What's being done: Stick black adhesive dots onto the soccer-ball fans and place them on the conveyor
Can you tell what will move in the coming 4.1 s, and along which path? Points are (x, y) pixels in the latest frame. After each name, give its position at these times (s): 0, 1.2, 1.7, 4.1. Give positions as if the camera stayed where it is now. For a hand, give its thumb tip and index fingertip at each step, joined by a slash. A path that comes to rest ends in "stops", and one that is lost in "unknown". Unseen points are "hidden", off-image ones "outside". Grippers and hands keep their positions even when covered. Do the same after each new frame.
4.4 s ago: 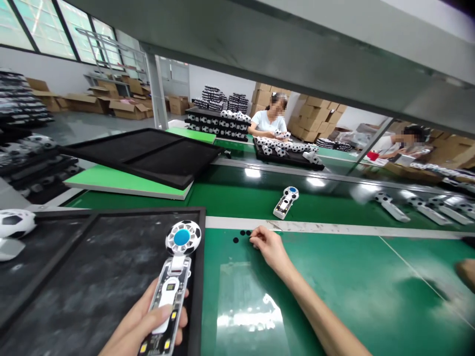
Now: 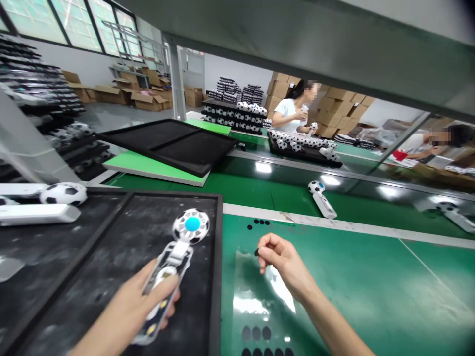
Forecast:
soccer-ball handheld fan: (172, 272) (176, 275) (170, 279) (267, 202)
black adhesive dot: (258, 252) (193, 278) (183, 271) hidden
left hand: (182, 274)/(174, 275) (199, 285)/(203, 268) (192, 269)/(198, 260) unknown
right hand: (258, 246)/(260, 251) (201, 273)/(194, 284) (204, 279)/(180, 266) (258, 300)/(259, 294)

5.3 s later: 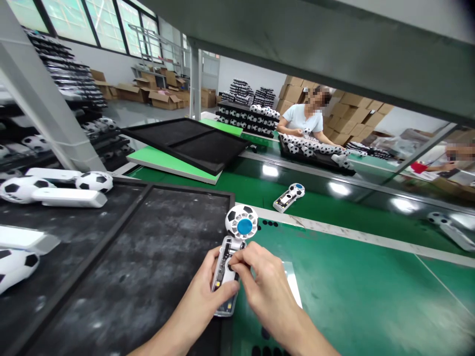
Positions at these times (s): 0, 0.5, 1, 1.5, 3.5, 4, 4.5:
soccer-ball handheld fan: (232, 257) (226, 259) (227, 258) (233, 255) (270, 206) (315, 210) (315, 210)
left hand: (237, 279)/(232, 250) (238, 275)/(231, 249) (236, 277)/(230, 250) (231, 260)/(229, 249) (133, 232)/(144, 227) unknown
right hand: (240, 261)/(231, 272) (239, 264)/(225, 268) (247, 274)/(225, 263) (250, 274)/(226, 261) (279, 215)/(277, 207) (285, 298)/(281, 304) (286, 333)/(282, 341)

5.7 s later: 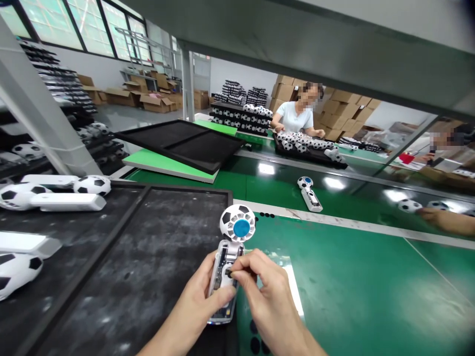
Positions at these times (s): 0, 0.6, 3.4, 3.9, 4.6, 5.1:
soccer-ball handheld fan: (230, 262) (227, 262) (306, 196) stops
soccer-ball handheld fan: (18, 275) (18, 275) hidden (225, 256) (231, 255) (229, 255)
black adhesive dot: hidden hidden (266, 307) (264, 273) (228, 266) (228, 263)
right hand: (239, 269)/(232, 281) (237, 270)/(231, 281) (270, 309)/(265, 308) (265, 268)/(259, 276) (237, 261)/(230, 271) (237, 262)/(232, 274)

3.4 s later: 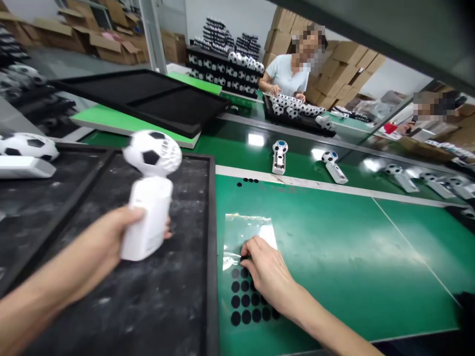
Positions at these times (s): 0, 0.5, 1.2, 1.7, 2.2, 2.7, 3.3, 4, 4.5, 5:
soccer-ball handheld fan: hidden (200, 218) (198, 215) (187, 215) (176, 221) (172, 217) (167, 209) (255, 145) (291, 156) (291, 156)
black adhesive dot: (244, 259) (240, 231) (202, 228) (202, 225) (198, 230) hidden hidden hidden hidden hidden
right hand: (248, 260)/(243, 260) (240, 227)/(234, 234) (212, 223)/(203, 232) (212, 224)/(206, 235) (218, 229)/(195, 228) (219, 243)/(195, 223) (210, 258)/(234, 212) (264, 165)/(261, 161) (260, 266)/(256, 268) (266, 276)/(263, 283)

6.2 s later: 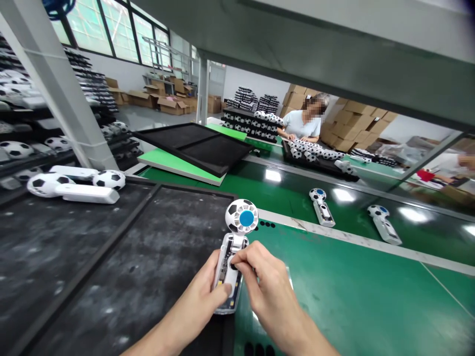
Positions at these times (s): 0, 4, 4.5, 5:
soccer-ball handheld fan: (234, 255) (329, 207) stops
soccer-ball handheld fan: (72, 189) (190, 219) (235, 258) (235, 263)
left hand: (232, 283)/(239, 253) (188, 230)/(200, 226) (240, 280)/(238, 275) (237, 285)/(236, 276)
right hand: (243, 262)/(233, 270) outside outside outside

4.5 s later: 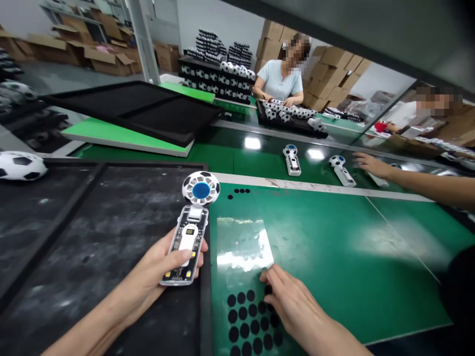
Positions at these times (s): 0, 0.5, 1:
soccer-ball handheld fan: (191, 228) (194, 232) (202, 231)
black adhesive dot: (266, 287) (271, 284) (256, 265)
left hand: (201, 247)/(204, 243) (201, 251)/(204, 243) (201, 252)/(204, 230)
right hand: (274, 293)/(263, 291) (278, 289)/(269, 292) (260, 262)/(255, 272)

